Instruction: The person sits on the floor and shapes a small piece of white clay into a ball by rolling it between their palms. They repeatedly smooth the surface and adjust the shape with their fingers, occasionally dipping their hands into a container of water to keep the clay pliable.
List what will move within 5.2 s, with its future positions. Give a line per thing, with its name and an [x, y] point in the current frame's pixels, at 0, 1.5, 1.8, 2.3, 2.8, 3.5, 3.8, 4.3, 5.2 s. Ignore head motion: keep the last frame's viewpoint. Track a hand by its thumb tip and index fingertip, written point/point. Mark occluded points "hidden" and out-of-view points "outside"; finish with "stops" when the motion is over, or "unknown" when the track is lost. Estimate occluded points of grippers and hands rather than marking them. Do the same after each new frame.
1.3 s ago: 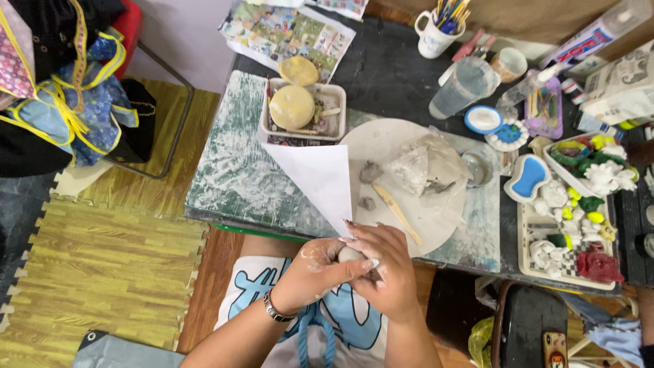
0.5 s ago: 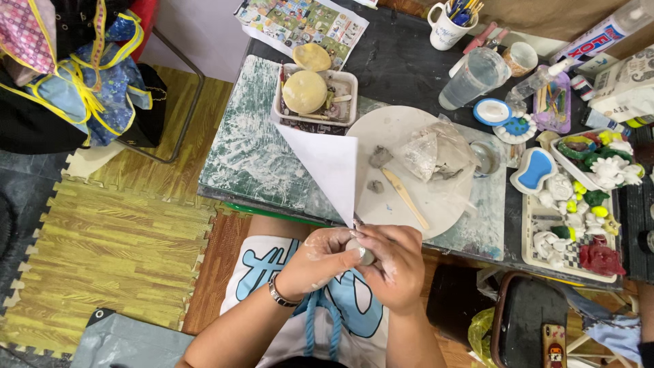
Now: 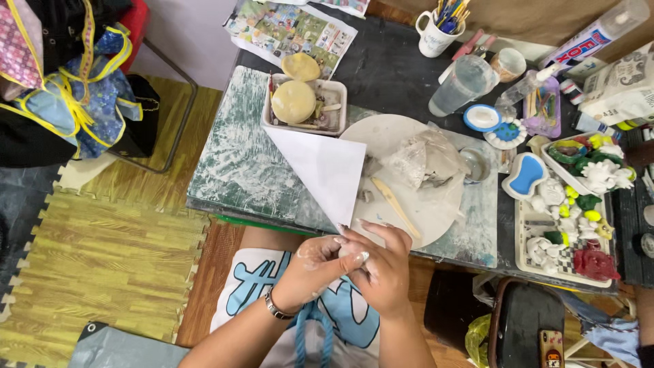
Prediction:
small ball of pale grey clay: [348, 255] [355, 223] [326, 236] [347, 245] [371, 255] [362, 234] [365, 241] [377, 240] [383, 233]
left hand: [359, 253]/[362, 254] [356, 222]/[365, 206] [302, 185]/[354, 168] [358, 206]/[386, 187] [375, 212]/[405, 192] [324, 188]/[370, 148] [325, 193]/[372, 149] [368, 224]/[380, 225] [373, 233]/[379, 232]
right hand: [344, 259]/[347, 236] [346, 238]/[356, 211] [326, 255]/[332, 212] [378, 223]/[376, 171] [406, 243]/[391, 198] [355, 247]/[365, 218] [350, 257]/[365, 221] [369, 248]/[376, 221] [384, 235]/[385, 217]

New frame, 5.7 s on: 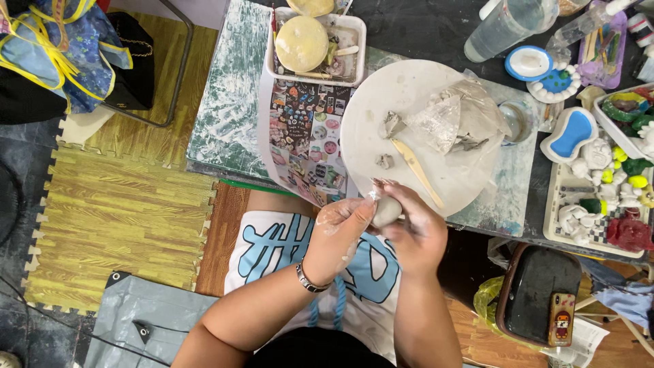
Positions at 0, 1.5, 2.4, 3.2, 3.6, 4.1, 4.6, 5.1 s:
small ball of pale grey clay: [385, 212] [385, 208] [382, 204] [365, 198] [378, 202] [371, 215] stops
left hand: [369, 205]/[383, 213] [369, 203]/[386, 213] [368, 193]/[383, 199] [319, 171]/[361, 142] [359, 200]/[372, 165] [374, 216]/[381, 213] [373, 218]/[379, 213] [377, 224]/[384, 218]
right hand: [400, 220]/[391, 191] [398, 220]/[392, 189] [374, 216]/[389, 190] [351, 219]/[362, 182] [355, 220]/[375, 178] [358, 227]/[361, 195] [353, 232]/[360, 201] [355, 233]/[366, 208]

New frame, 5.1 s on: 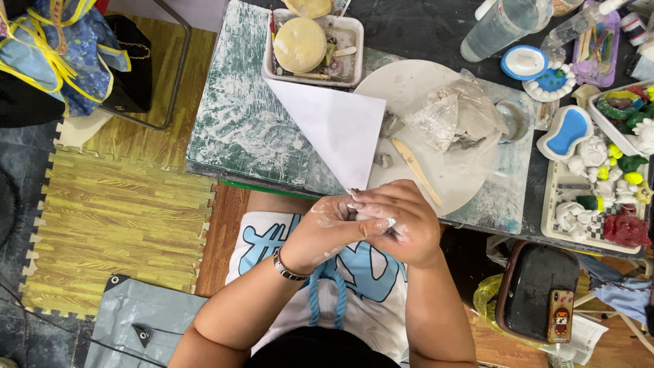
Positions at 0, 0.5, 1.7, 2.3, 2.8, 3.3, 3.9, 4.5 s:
small ball of pale grey clay: [369, 217] [370, 215] outside [518, 18] outside outside [541, 8] [362, 204]
left hand: [376, 223]/[383, 218] [378, 228]/[381, 223] [262, 235]/[280, 220] [272, 222]/[290, 209] [273, 222]/[290, 208] [266, 222]/[287, 211] [270, 218]/[290, 211] [356, 196]/[367, 197]
right hand: [355, 232]/[366, 207] [353, 232]/[366, 204] [522, 16]/outside [508, 38]/[522, 10] [540, 15]/outside [543, 20]/[571, 10] [522, 20]/[553, 4] [349, 213]/[370, 189]

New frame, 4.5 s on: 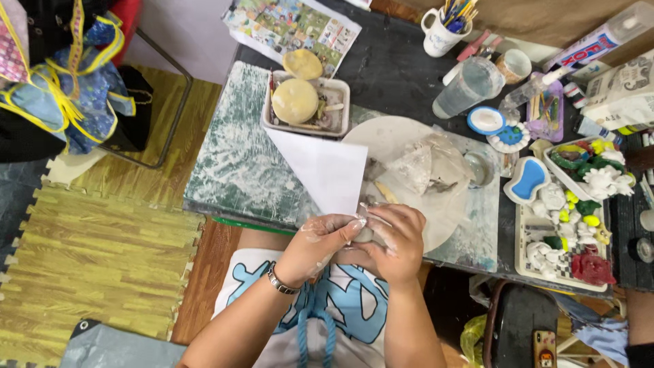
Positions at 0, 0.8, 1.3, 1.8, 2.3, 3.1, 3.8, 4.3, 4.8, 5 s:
small ball of pale grey clay: [363, 232] [360, 246] [356, 249] [364, 251] [363, 233] [360, 235] [362, 229] [364, 223] [410, 200] [409, 202]
left hand: [357, 224]/[367, 226] [369, 252]/[367, 251] [366, 251]/[366, 260] [370, 259]/[374, 260] [368, 234]/[374, 237] [368, 235]/[372, 235] [366, 234]/[371, 231] [370, 227]/[374, 226] [400, 191]/[405, 200] [401, 194]/[405, 204]
right hand: [351, 240]/[370, 218] [356, 248]/[362, 230] [353, 257]/[358, 230] [358, 254]/[367, 238] [354, 242]/[365, 217] [356, 248]/[363, 218] [357, 239]/[366, 213] [364, 235]/[375, 207] [404, 210]/[415, 186] [398, 206]/[415, 186]

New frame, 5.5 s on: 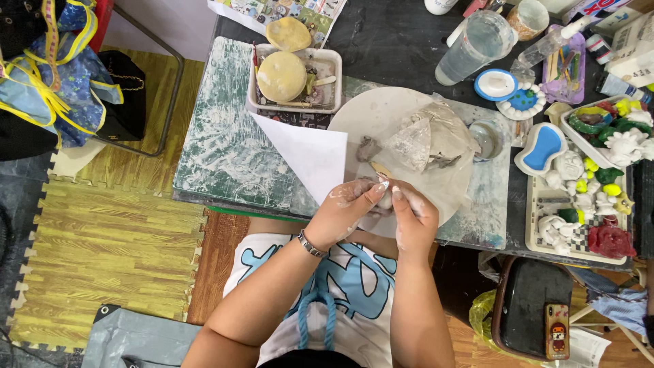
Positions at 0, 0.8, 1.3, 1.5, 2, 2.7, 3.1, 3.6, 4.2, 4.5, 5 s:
small ball of pale grey clay: [385, 198] [383, 211] [382, 213] [382, 216] [390, 204] [390, 212] [387, 210] [374, 211] stops
left hand: [380, 188]/[389, 191] [372, 204]/[375, 213] [377, 212]/[383, 216] [372, 197]/[380, 209] [373, 196]/[382, 204] [372, 202]/[384, 206] [371, 200]/[381, 206] [384, 220]/[382, 215] [382, 217]/[383, 211] [379, 207]/[376, 216] [377, 214]/[386, 207]
right hand: [396, 191]/[391, 181] [363, 218]/[382, 190] [361, 228]/[379, 193] [361, 231]/[381, 194] [376, 210]/[394, 186] [372, 215]/[386, 195] [365, 216]/[380, 193] [376, 218]/[371, 196] [373, 220]/[376, 198] stops

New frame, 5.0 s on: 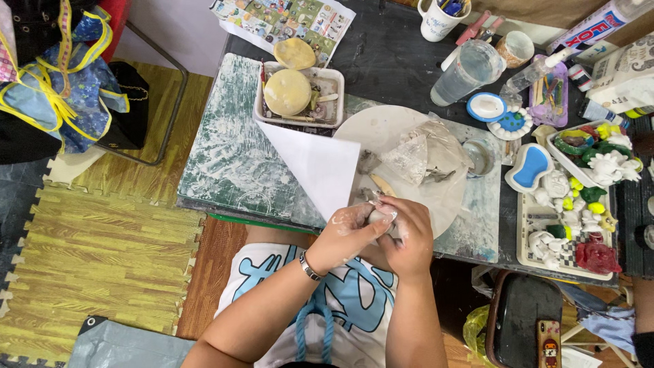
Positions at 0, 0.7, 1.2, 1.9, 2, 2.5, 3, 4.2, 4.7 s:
small ball of pale grey clay: [381, 219] [371, 238] [370, 240] [369, 243] [363, 239] [364, 233] [367, 230] [363, 226] [363, 225]
left hand: [381, 221]/[389, 216] [340, 180]/[400, 171] [352, 242]/[375, 194] [330, 178]/[390, 162] [320, 178]/[384, 158] [317, 181]/[362, 146] [319, 179]/[362, 142] [318, 178]/[360, 144] [325, 180]/[362, 146]
right hand: [376, 228]/[384, 207] [410, 224]/[410, 169] [369, 269]/[368, 192] [445, 230]/[428, 167] [407, 245]/[398, 182] [351, 250]/[366, 210] [365, 249]/[393, 193] [369, 242]/[392, 192] [367, 241]/[383, 202]

